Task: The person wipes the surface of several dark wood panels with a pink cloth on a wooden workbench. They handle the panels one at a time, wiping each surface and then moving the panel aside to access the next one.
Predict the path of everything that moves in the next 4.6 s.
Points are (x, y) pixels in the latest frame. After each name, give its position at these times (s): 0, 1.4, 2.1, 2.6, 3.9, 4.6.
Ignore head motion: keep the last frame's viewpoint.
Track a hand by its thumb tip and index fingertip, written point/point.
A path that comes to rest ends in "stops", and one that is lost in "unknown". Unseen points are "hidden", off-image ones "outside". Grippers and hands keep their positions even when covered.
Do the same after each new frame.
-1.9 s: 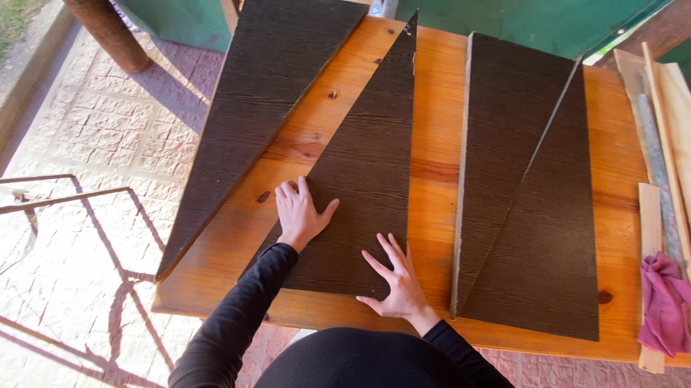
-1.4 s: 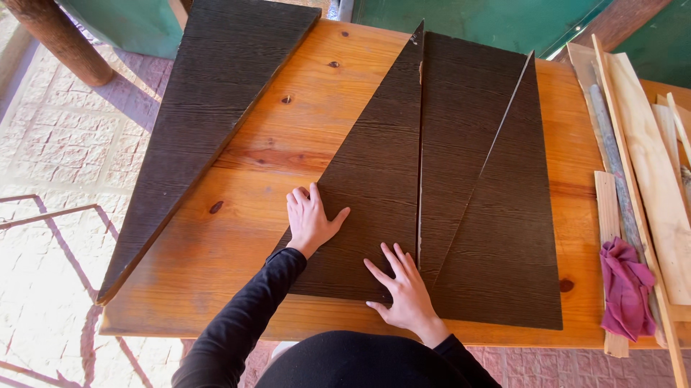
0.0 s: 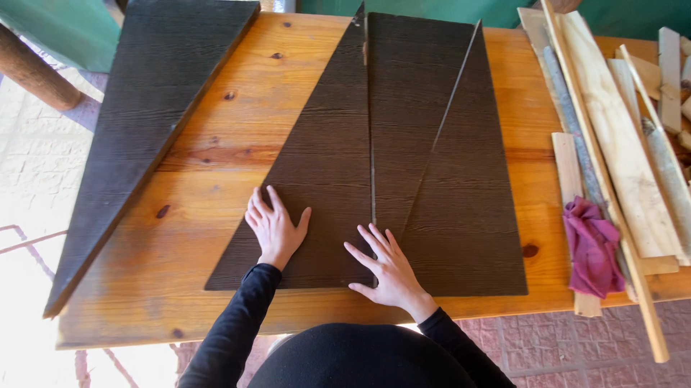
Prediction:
pink cloth: (592, 247) (562, 225) (450, 225) (424, 209) (243, 61) (234, 16)
left hand: (311, 211)/(270, 187) (492, 235)/(486, 203) (391, 208)/(392, 186) (365, 208)/(368, 190) (176, 87)/(181, 72) (189, 67)/(178, 49)
right hand: (350, 287)/(343, 246) (561, 219)/(575, 199) (441, 225)/(440, 200) (420, 208)/(426, 185) (233, 57)/(244, 46) (228, 15)/(230, 0)

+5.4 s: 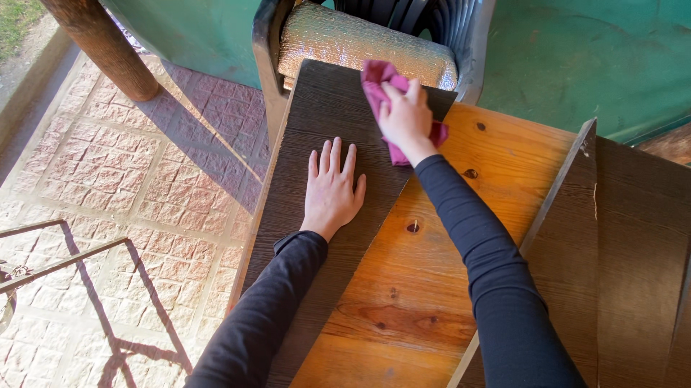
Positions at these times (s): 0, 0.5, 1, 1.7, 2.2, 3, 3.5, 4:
pink cloth: (395, 108) (355, 86) (339, 94) (342, 95) (349, 112) (364, 119) (345, 157) (343, 160)
left hand: (363, 178)/(353, 147) (365, 176)/(351, 144) (364, 178)/(351, 146) (363, 184)/(352, 155) (355, 196)/(352, 169) (350, 213)/(351, 189) (348, 232)/(349, 205) (345, 244)/(347, 216)
right hand: (384, 104)/(384, 85) (344, 75)/(344, 59) (321, 86)/(320, 72) (330, 93)/(324, 76) (337, 114)/(330, 98) (353, 119)/(346, 102) (336, 163)/(325, 147) (332, 165)/(322, 150)

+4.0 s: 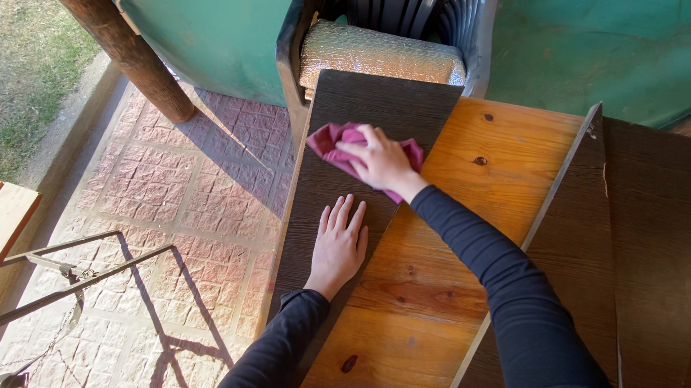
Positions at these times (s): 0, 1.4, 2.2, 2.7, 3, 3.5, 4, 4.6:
pink cloth: (360, 156) (339, 186) (334, 222) (340, 209) (324, 254) (308, 296) (317, 286) (320, 313)
left hand: (365, 229)/(365, 204) (347, 281)/(349, 249) (343, 322)/(338, 283) (347, 357)/(335, 307) outside/(325, 337) outside/(312, 365) outside outside
right hand: (350, 161)/(340, 148) (327, 187)/(320, 175) (323, 226)/(311, 210) (328, 211)/(319, 196) (314, 257)/(299, 244) (298, 304)/(279, 290) (302, 290)/(287, 274) (306, 316)/(292, 299)

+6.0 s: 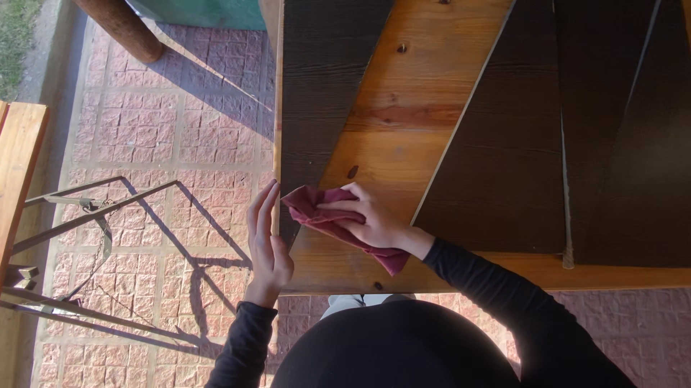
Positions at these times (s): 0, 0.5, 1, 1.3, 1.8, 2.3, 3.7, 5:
dark triangular wood panel: (322, 70) (322, 70) (322, 70) (322, 70) (322, 70) (322, 70) (322, 70) (338, 55)
pink cloth: (340, 223) (511, 194) (587, 200) (581, 207) (581, 208) (648, 197) outside outside
left hand: (270, 239)/(278, 186) (374, 197)/(366, 166) (553, 190)/(544, 164) (569, 208)/(556, 182) (570, 210)/(558, 183) (613, 209)/(602, 181) outside (342, 187)/(284, 144)
right hand: (336, 223)/(320, 207) (515, 185)/(519, 165) (602, 190)/(611, 167) (591, 201)/(591, 180) (592, 201)/(595, 181) (670, 190)/(681, 169) outside (396, 167)/(387, 146)

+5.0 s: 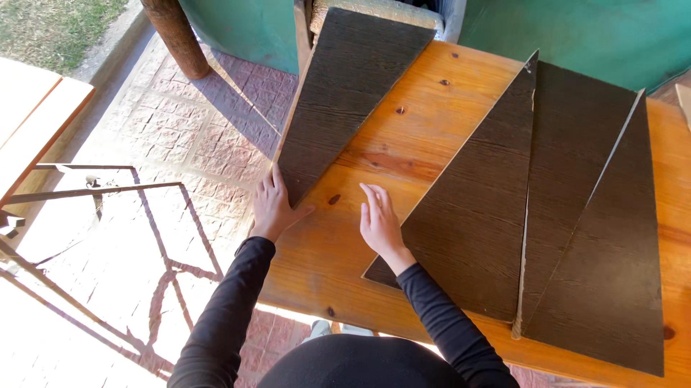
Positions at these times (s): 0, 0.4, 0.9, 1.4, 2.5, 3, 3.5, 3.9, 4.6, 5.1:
dark triangular wood panel: (340, 102) (344, 100) (348, 110) (398, 123) (436, 118) (437, 114) (446, 120) (472, 124) stops
left hand: (314, 212)/(273, 162) (323, 212)/(277, 165) (321, 183)/(311, 191) (366, 199)/(349, 201) (396, 197)/(371, 199) (392, 207)/(367, 198) (394, 209)/(367, 197) (499, 225)/(494, 190) (521, 231)/(530, 211) (519, 233)/(526, 213)
right hand: (365, 205)/(361, 183) (362, 145)/(362, 148) (367, 120)/(374, 137) (420, 138)/(418, 152) (428, 165)/(447, 156) (393, 194)/(416, 176) (396, 197)/(418, 175) (502, 219)/(519, 194) (525, 231)/(541, 206) (523, 232)/(538, 207)

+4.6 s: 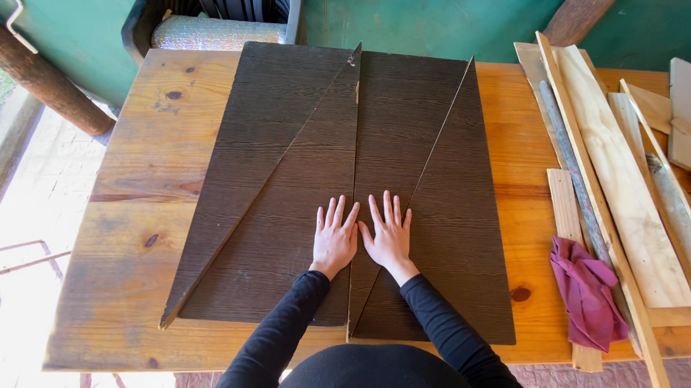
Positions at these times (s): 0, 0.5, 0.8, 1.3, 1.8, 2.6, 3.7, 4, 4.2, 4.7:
left hand: (356, 225)/(359, 204) (355, 228)/(357, 206) (335, 174)/(346, 157) (268, 135)/(305, 103) (276, 149)/(315, 120) (278, 134)/(313, 107) (340, 155)/(332, 132) stops
right hand: (359, 224)/(370, 195) (358, 225)/(368, 197) (385, 165)/(365, 152) (448, 135)/(419, 106) (419, 151)/(390, 127) (400, 138)/(378, 118) (342, 163)/(358, 130) stops

